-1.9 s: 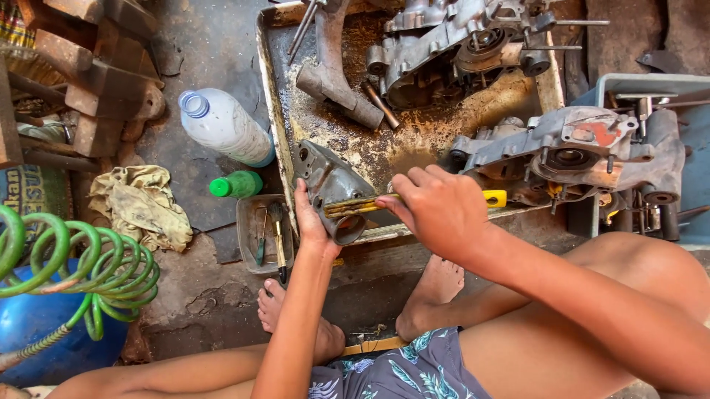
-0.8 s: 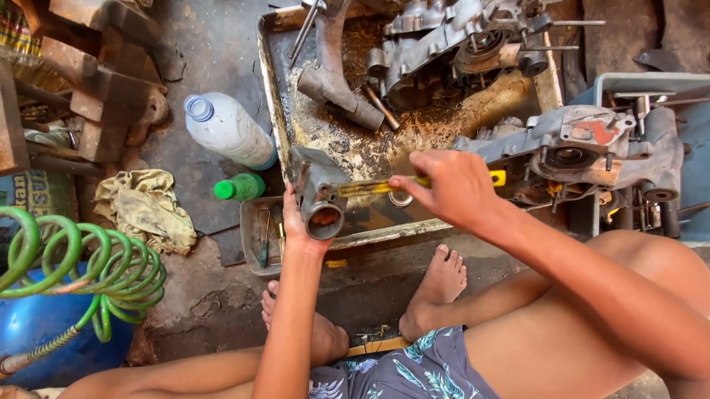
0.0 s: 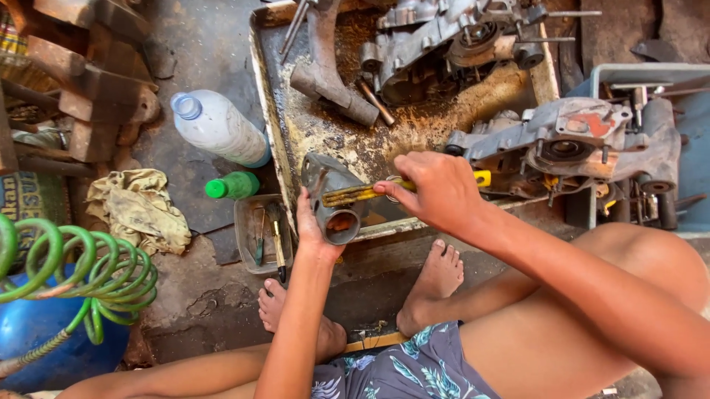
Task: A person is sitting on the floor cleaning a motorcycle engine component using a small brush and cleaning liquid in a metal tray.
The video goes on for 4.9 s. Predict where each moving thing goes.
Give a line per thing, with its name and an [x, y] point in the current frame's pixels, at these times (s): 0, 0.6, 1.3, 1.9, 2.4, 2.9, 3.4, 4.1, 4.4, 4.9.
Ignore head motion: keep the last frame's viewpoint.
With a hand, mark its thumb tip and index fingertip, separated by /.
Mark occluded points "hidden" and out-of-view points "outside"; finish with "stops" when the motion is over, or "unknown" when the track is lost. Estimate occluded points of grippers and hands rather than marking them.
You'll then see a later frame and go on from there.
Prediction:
grey metal engine part: [333, 194] [327, 194] [310, 189] [322, 184] [307, 183] [330, 182] [333, 186] [325, 184] [328, 186] [304, 183]
yellow wire brush: [404, 187] [401, 193] [411, 180] [396, 196] [420, 163] [405, 200] [432, 175] [424, 188] [425, 188] [424, 177]
left hand: [295, 179]/[330, 180] [292, 185]/[319, 180] [274, 182]/[306, 175] [288, 176]/[318, 170] [268, 175]/[295, 165] [296, 174]/[329, 166] [297, 179]/[331, 169] [298, 178]/[322, 169] [299, 176]/[323, 167] [286, 187]/[313, 180]
right hand: [378, 186]/[412, 183] [375, 194]/[410, 190] [386, 172]/[417, 180] [372, 196]/[409, 196] [397, 155]/[425, 158] [378, 206]/[409, 197] [404, 177]/[437, 173] [397, 196]/[428, 181] [398, 194]/[428, 179] [396, 174]/[427, 171]

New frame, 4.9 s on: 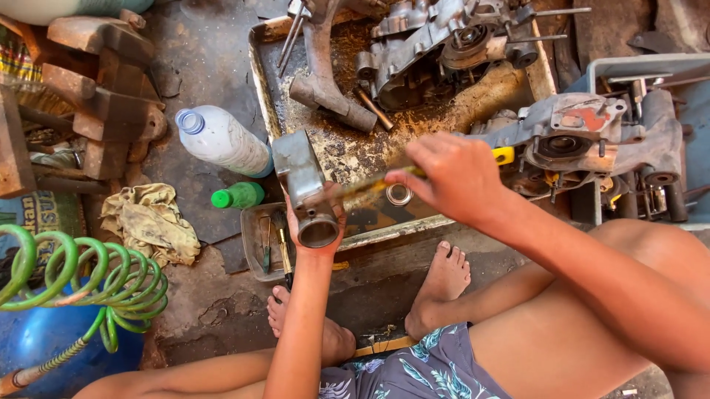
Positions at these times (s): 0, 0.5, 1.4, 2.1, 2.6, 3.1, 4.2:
grey metal engine part: [304, 187] [320, 177] [375, 229] [356, 228] [359, 235] [359, 243] [351, 239]
yellow wire brush: [417, 174] [387, 201] [396, 205] [428, 181] [427, 176] [413, 188] [420, 193]
left hand: [286, 191]/[312, 183] [297, 173]/[342, 153] [361, 205]/[352, 240] [347, 211]/[339, 240] [339, 205]/[336, 240] [337, 211]/[334, 243] [327, 203]/[327, 228]
right hand: [390, 173]/[420, 168] [361, 232]/[393, 226] [386, 226]/[401, 215] [413, 201]/[426, 178] [413, 198]/[421, 170] [402, 204]/[415, 188] [406, 209]/[427, 203]

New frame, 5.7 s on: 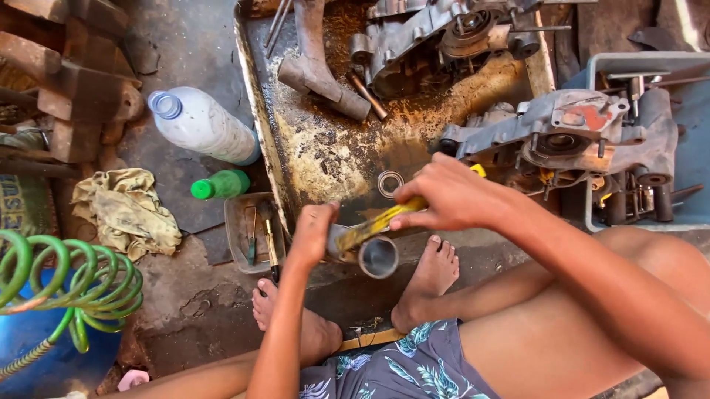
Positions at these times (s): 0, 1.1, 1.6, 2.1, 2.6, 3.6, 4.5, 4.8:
grey metal engine part: [351, 246] [342, 231] [341, 222] [342, 205] [332, 222] [331, 222] [339, 226] [333, 220]
yellow wire brush: [408, 207] [409, 200] [390, 201] [402, 201] [395, 183] [395, 186] [392, 213] [395, 211]
left hand: [341, 205]/[336, 231] [310, 190]/[315, 222] [308, 188]/[324, 201] [304, 190]/[334, 201] [289, 180]/[316, 208] [290, 185]/[313, 199] [302, 184]/[328, 195] [293, 188]/[314, 195]
right hand: [395, 228]/[408, 214] [408, 213]/[405, 201] [389, 202]/[392, 211] [387, 198]/[389, 184] [397, 191]/[374, 164] [400, 188]/[378, 175] [397, 217]/[368, 205] [402, 212]/[377, 202]

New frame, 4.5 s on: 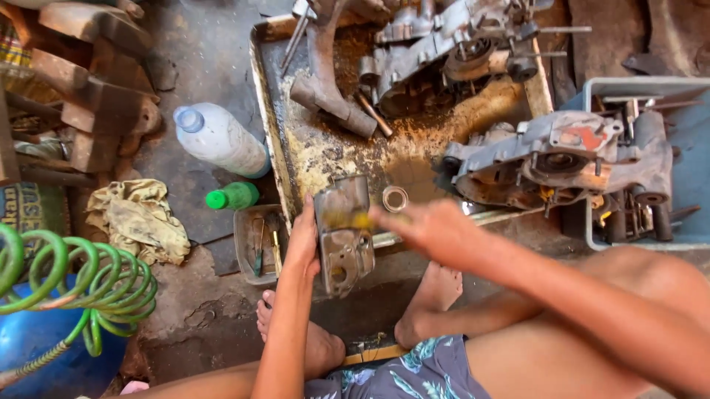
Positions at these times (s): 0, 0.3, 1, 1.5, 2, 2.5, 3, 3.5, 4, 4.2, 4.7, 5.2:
grey metal engine part: [344, 235] [338, 230] [334, 226] [318, 224] [334, 242] [332, 238] [327, 218] [309, 210] [320, 212] [331, 219] [324, 214] [346, 223]
yellow wire brush: [397, 223] [399, 220] [408, 200] [407, 207] [389, 228] [407, 200] [392, 235] [380, 236] [377, 247] [380, 228] [374, 251] [377, 230]
left hand: [309, 193]/[333, 205] [300, 197]/[320, 205] [298, 199]/[320, 203] [289, 202]/[308, 203] [284, 196]/[302, 196] [273, 215]/[290, 214] [275, 197]/[295, 197] [259, 198]/[283, 197] [266, 201]/[295, 198] [281, 202]/[301, 203] [269, 208]/[297, 207] [291, 204]/[331, 218]
right hand: [402, 227]/[373, 214] [406, 221]/[382, 212] [413, 206]/[394, 193] [406, 213]/[387, 197] [396, 231]/[369, 221] [411, 211]/[389, 194] [398, 242]/[377, 221] [384, 245]/[367, 222] [381, 257]/[366, 234] [382, 240]/[365, 213] [377, 262]/[362, 240] [380, 239]/[365, 218]

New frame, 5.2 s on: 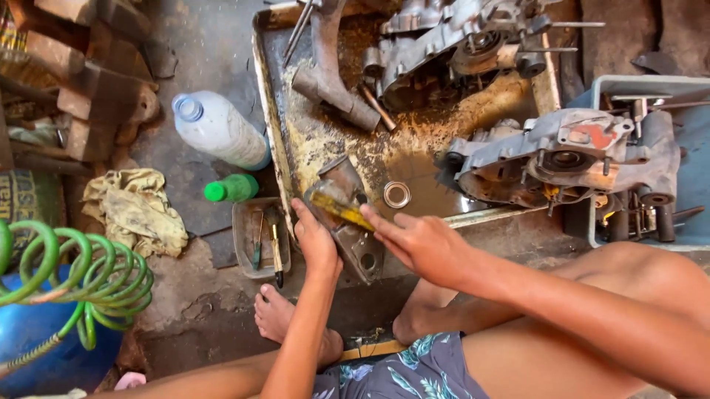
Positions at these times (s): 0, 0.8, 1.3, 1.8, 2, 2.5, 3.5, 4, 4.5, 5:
grey metal engine part: [346, 218] [346, 213] [348, 214] [335, 216] [326, 212] [348, 222] [320, 218] [319, 222] [297, 207] [354, 227]
yellow wire brush: [377, 227] [377, 219] [384, 209] [391, 220] [387, 227] [381, 219] [388, 224] [389, 236] [389, 238] [392, 214]
left hand: [291, 198]/[331, 213] [295, 192]/[325, 195] [300, 194]/[326, 199] [285, 195]/[312, 196] [274, 199]/[304, 200] [300, 196]/[328, 203] [271, 206]/[296, 209] [268, 206]/[295, 208] [247, 198]/[272, 199] [302, 194]/[329, 211]
right hand: [380, 236]/[365, 215] [381, 232]/[359, 201] [386, 217]/[371, 194] [394, 226]/[378, 205] [391, 236]/[378, 220] [385, 227]/[369, 205] [388, 231]/[374, 214] [393, 242]/[377, 225] [393, 247]/[380, 230] [393, 225]/[386, 205]

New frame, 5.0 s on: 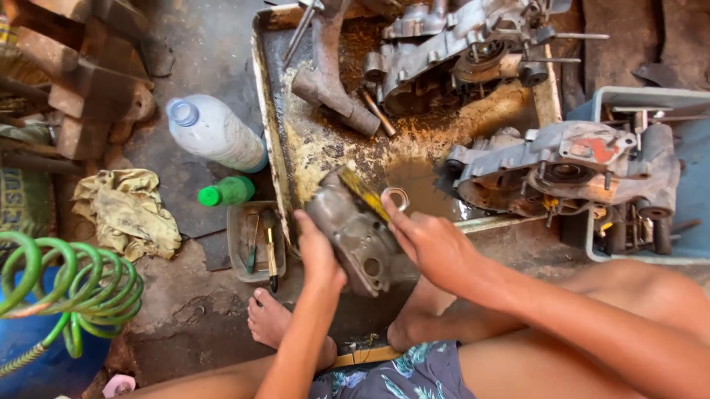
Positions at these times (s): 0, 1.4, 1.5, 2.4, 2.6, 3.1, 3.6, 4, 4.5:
grey metal engine part: [351, 231] [330, 216] [335, 214] [328, 225] [333, 232] [335, 237] [335, 234] [340, 238] [344, 234]
yellow wire brush: [390, 219] [388, 230] [388, 221] [396, 243] [402, 233] [403, 248] [407, 242] [400, 288] [405, 243]
left hand: [299, 196]/[326, 213] [281, 196]/[309, 200] [284, 193]/[313, 201] [306, 191]/[327, 200] [318, 192]/[330, 224] [326, 197]/[335, 226] [326, 195]/[331, 220] [339, 199]/[331, 229] [331, 197]/[342, 226]
right hand: [391, 230]/[384, 209] [388, 240]/[378, 224] [391, 230]/[386, 217] [402, 255]/[377, 232] [406, 244]/[386, 222] [411, 260]/[390, 240] [412, 258]/[388, 225] [402, 313]/[376, 269] [410, 255]/[390, 234]

